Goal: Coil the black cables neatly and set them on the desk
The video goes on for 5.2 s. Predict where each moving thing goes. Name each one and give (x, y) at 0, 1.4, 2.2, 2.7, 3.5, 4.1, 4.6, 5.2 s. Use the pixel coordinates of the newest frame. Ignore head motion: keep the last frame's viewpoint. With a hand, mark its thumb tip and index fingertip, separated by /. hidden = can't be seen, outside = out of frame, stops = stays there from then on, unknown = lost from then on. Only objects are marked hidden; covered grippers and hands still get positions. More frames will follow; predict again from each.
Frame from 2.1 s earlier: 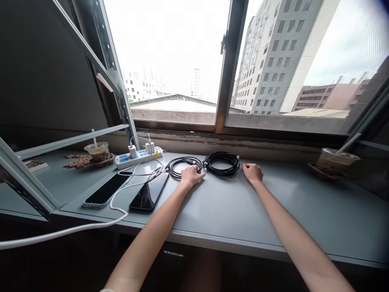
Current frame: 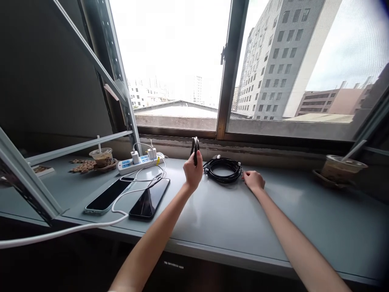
black HDMI cable: (195, 151) (199, 122) (219, 125) (239, 124) (218, 127) (213, 134) (215, 125) (201, 131)
left hand: (199, 153)/(202, 162) (217, 103)/(219, 109) (223, 104)/(231, 110) (213, 106)/(217, 124) (193, 102)/(191, 111) (186, 92)/(183, 114) (216, 113)/(213, 106) (211, 103)/(204, 117)

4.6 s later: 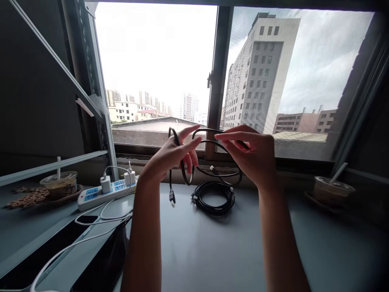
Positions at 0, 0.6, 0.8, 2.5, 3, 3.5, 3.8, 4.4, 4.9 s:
black HDMI cable: (204, 157) (186, 163) (176, 152) (221, 155) (217, 165) (220, 182) (226, 182) (227, 152) (217, 162)
left hand: (205, 140)/(202, 130) (199, 127)/(191, 143) (173, 115)/(172, 132) (142, 104)/(157, 133) (163, 106)/(181, 130) (220, 134)/(217, 170) (232, 139)/(226, 144) (206, 134)/(205, 141) (209, 133)/(206, 152)
right hand: (225, 140)/(216, 138) (217, 156)/(220, 138) (210, 172)/(211, 168) unknown

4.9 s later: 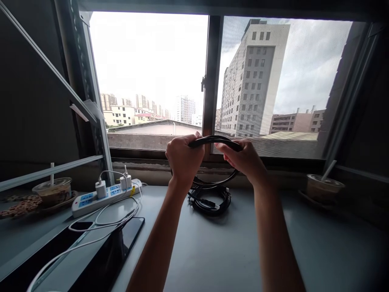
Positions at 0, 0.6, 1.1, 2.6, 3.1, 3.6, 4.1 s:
black HDMI cable: (210, 164) (213, 150) (220, 159) (235, 138) (221, 153) (225, 155) (220, 166)
left hand: (201, 136)/(198, 154) (193, 139)/(186, 152) (204, 150)/(202, 158) (221, 145)/(223, 152) (205, 144)/(195, 154) (204, 137)/(200, 153) (210, 139)/(210, 152)
right hand: (216, 146)/(227, 160) (224, 140)/(229, 146) (225, 137)/(237, 151) (252, 129)/(259, 152) (233, 135)/(240, 121) (242, 132)/(238, 123) (224, 141)/(221, 134)

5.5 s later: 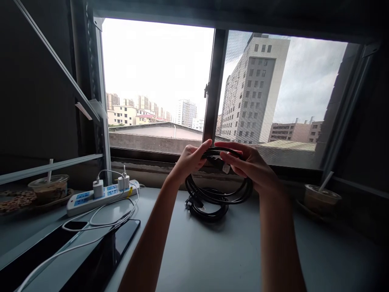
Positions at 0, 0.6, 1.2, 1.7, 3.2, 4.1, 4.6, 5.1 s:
black HDMI cable: (219, 177) (214, 175) (226, 174) (236, 160) (211, 203) (209, 203) stops
left hand: (213, 143)/(197, 160) (207, 143)/(198, 158) (218, 149)/(217, 150) (224, 164)/(219, 166) (201, 197)/(197, 194) (219, 232)/(217, 196) (222, 223)/(223, 213) (228, 226)/(221, 209)
right hand: (221, 156)/(214, 145) (216, 151)/(214, 142) (229, 146)/(227, 140) (254, 143)/(257, 139) (221, 190)/(222, 189) stops

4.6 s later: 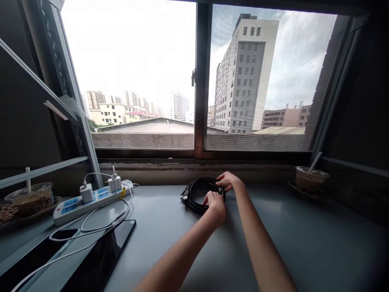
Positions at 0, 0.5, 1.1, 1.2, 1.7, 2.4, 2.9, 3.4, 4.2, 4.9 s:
left hand: (219, 213)/(220, 203) (225, 215)/(217, 200) (203, 185)/(196, 177) (202, 185)/(196, 177) (181, 178)/(179, 183) (180, 193)/(177, 192) stops

